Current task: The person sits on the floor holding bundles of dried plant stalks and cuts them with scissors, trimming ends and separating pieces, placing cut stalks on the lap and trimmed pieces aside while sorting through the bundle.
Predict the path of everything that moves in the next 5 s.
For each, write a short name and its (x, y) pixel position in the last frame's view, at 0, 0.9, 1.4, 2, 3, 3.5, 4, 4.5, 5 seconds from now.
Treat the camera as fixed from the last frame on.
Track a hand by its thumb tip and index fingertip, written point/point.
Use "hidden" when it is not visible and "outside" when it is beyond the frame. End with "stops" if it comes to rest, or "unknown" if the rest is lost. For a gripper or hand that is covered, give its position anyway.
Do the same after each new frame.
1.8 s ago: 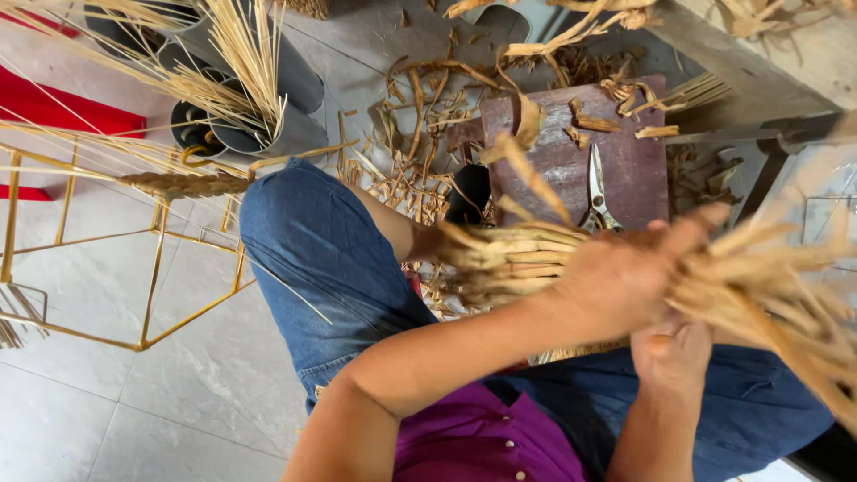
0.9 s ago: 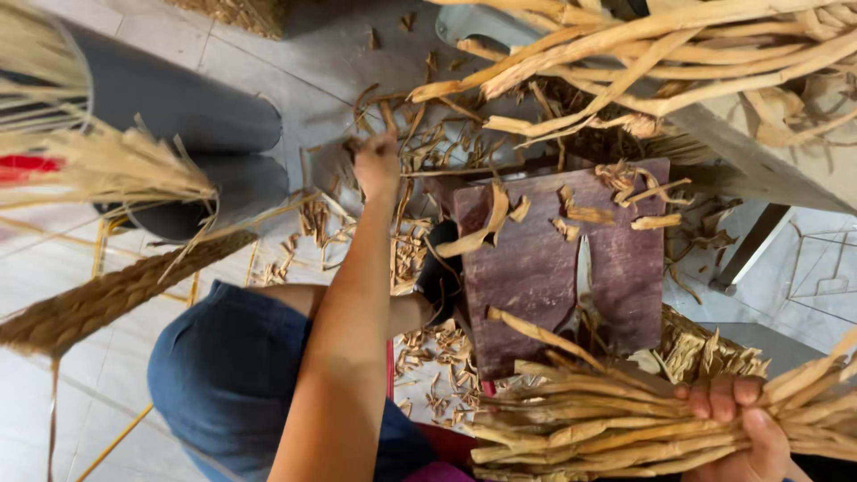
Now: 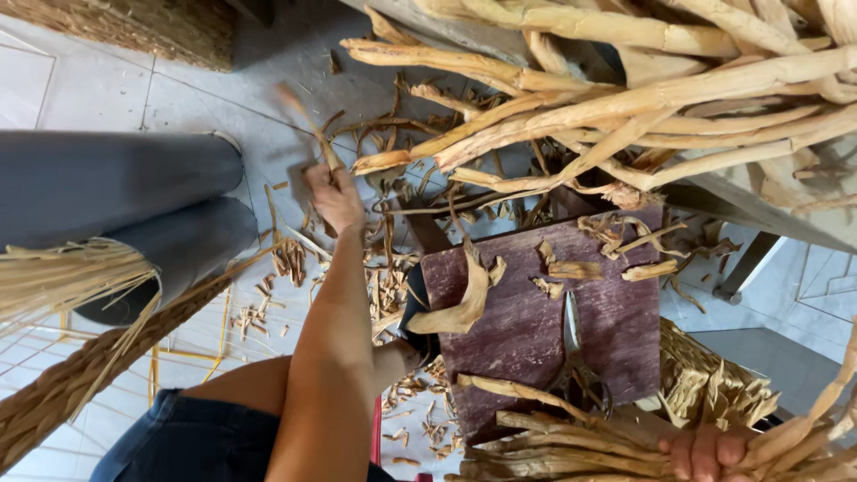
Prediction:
large bundle of dried stalks: (649, 453) (681, 438) (698, 406) (723, 467) outside outside outside outside outside
small handful of dried stalks: (329, 154) (431, 129) (425, 136) (416, 147) hidden (619, 433) (569, 376) outside (620, 464)
left hand: (334, 147)/(325, 147) (458, 129)/(439, 128) (546, 122)/(528, 123) (441, 129)/(431, 141) unknown
right hand: (778, 433)/(730, 447) (802, 444)/(750, 446) (797, 399)/(761, 411) (775, 467)/(755, 452) outside outside outside outside outside

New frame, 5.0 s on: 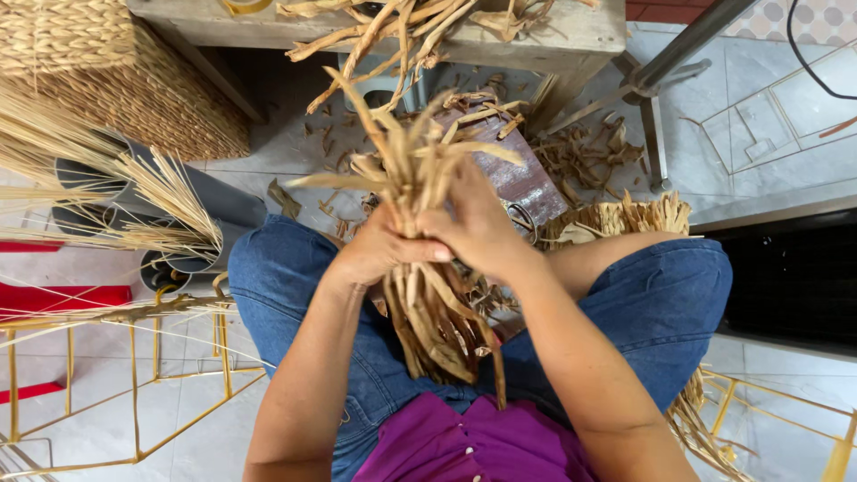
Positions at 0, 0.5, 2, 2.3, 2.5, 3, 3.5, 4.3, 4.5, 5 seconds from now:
large bundle of dried stalks: (418, 248) (356, 234) (350, 238) (340, 240) (338, 239) (341, 244) (340, 243) (334, 244) (336, 244) (348, 247)
metal scissors: (493, 203) (493, 203) (493, 203) (493, 203) (493, 203) (495, 194) (490, 212) (473, 232) (485, 236) (482, 234)
left hand: (444, 252)/(436, 194) (353, 198)/(373, 179) (347, 186)/(342, 159) (323, 184)/(326, 161) (320, 186)/(324, 160) (321, 191)/(326, 166) (322, 190)/(325, 166) (311, 195)/(318, 170) (313, 196)/(318, 171) (339, 202)/(340, 178)
right hand: (415, 215)/(417, 166) (422, 159)/(420, 135) (534, 190)/(529, 186) (512, 246)/(506, 238) (508, 245)/(509, 227) (507, 235)/(510, 205) (521, 209)/(509, 195) (473, 244)/(468, 227) (484, 270)/(479, 243) (490, 252)/(466, 237)

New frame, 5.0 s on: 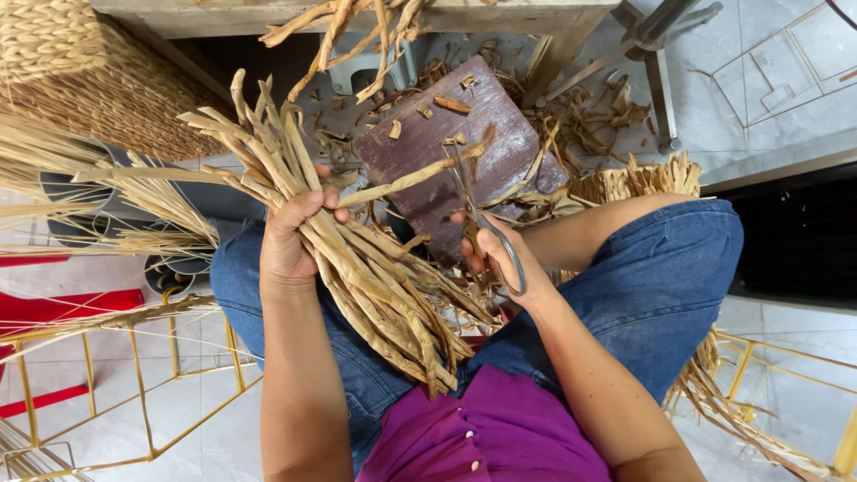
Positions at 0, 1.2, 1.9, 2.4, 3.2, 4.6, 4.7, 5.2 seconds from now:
large bundle of dried stalks: (332, 241) (336, 233) (316, 265) (320, 255) (307, 264) (390, 182) (390, 192) (382, 160)
metal scissors: (474, 214) (453, 226) (473, 217) (401, 189) (526, 150) (430, 195) (434, 197) (519, 172)
left hand: (316, 195)/(317, 170) (321, 201)/(321, 170) (305, 252)/(323, 220) (322, 250)/(345, 223) (258, 248)/(271, 230) (396, 174)/(397, 141) (399, 173)/(400, 150) (394, 135)/(388, 123)
right hand: (482, 234)/(458, 219) (454, 269)/(451, 229) (482, 270)/(469, 222) (393, 227)/(380, 186) (519, 177)/(546, 150) (431, 223)/(430, 186) (430, 227)/(429, 187) (504, 196)/(501, 166)

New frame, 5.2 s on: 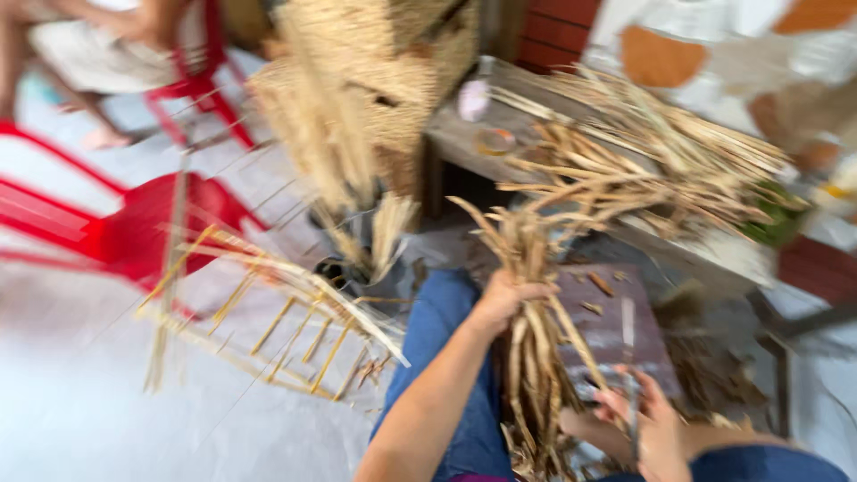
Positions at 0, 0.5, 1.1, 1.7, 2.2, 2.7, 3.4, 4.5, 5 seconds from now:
large bundle of dried stalks: (532, 301) (524, 310) (510, 318) (515, 318) (512, 334) (515, 336) (473, 295) (435, 237) (546, 304)
metal scissors: (631, 382) (655, 396) outside (653, 448) (606, 392) (587, 357) (666, 367) (632, 323) (632, 323)
left hand: (552, 290)/(551, 280) (547, 294)/(542, 290) (517, 285)/(515, 279) (521, 295)/(523, 287) (533, 313)/(535, 301) (539, 323)/(537, 308) (476, 265)/(473, 250) (458, 226)/(438, 209) (551, 333)/(553, 320)
right hand: (609, 393)/(616, 367) (638, 407)/(647, 382) outside/(643, 474) (621, 462)/(613, 456) (575, 418)/(603, 384) (551, 379)/(578, 348) (635, 379)/(650, 370) (506, 405)/(498, 401) (626, 333)/(612, 327)

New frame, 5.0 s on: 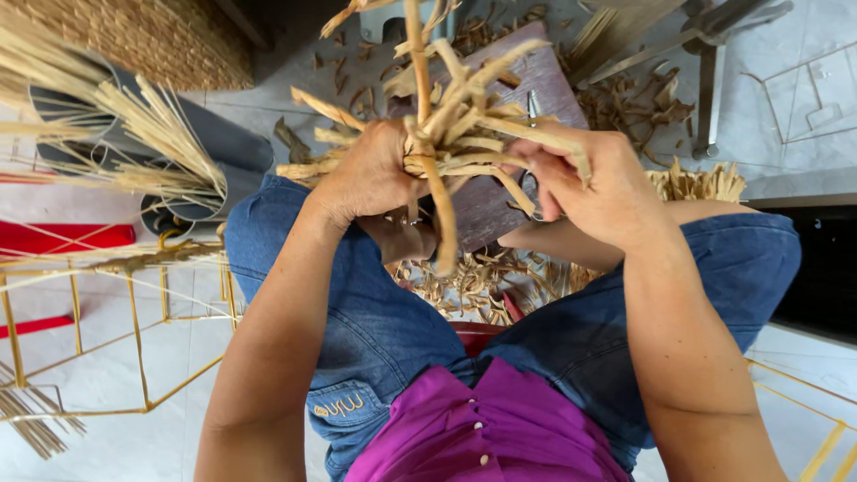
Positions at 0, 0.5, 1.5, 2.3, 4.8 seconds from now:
large bundle of dried stalks: (422, 147) (401, 142) (413, 149) (309, 118) hidden
metal scissors: (534, 114) (534, 114) (551, 152) (548, 225) (507, 176)
left hand: (442, 186)/(439, 166) (432, 128)/(435, 106) (451, 145)/(446, 132) (276, 68)/(280, 48) unknown
right hand: (531, 157)/(511, 155) (547, 139)/(561, 115) (530, 187)/(537, 141) (536, 245)/(523, 222) (682, 146)/(680, 136)

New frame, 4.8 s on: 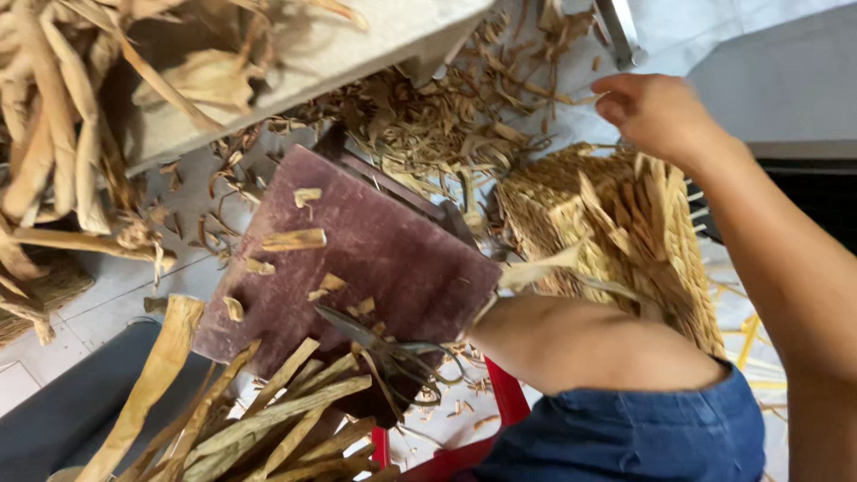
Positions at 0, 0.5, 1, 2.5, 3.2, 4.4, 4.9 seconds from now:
large bundle of dried stalks: hidden hidden (264, 406) outside outside outside outside
short pale dried stalk: (556, 94) (531, 115) (547, 108) (541, 471) hidden hidden hidden
right hand: (597, 111)/(591, 88) (545, 114)/(543, 91) (523, 85)/(517, 59) (445, 431)/(442, 439) outside (473, 414)/(460, 407) (469, 475)/(435, 407)

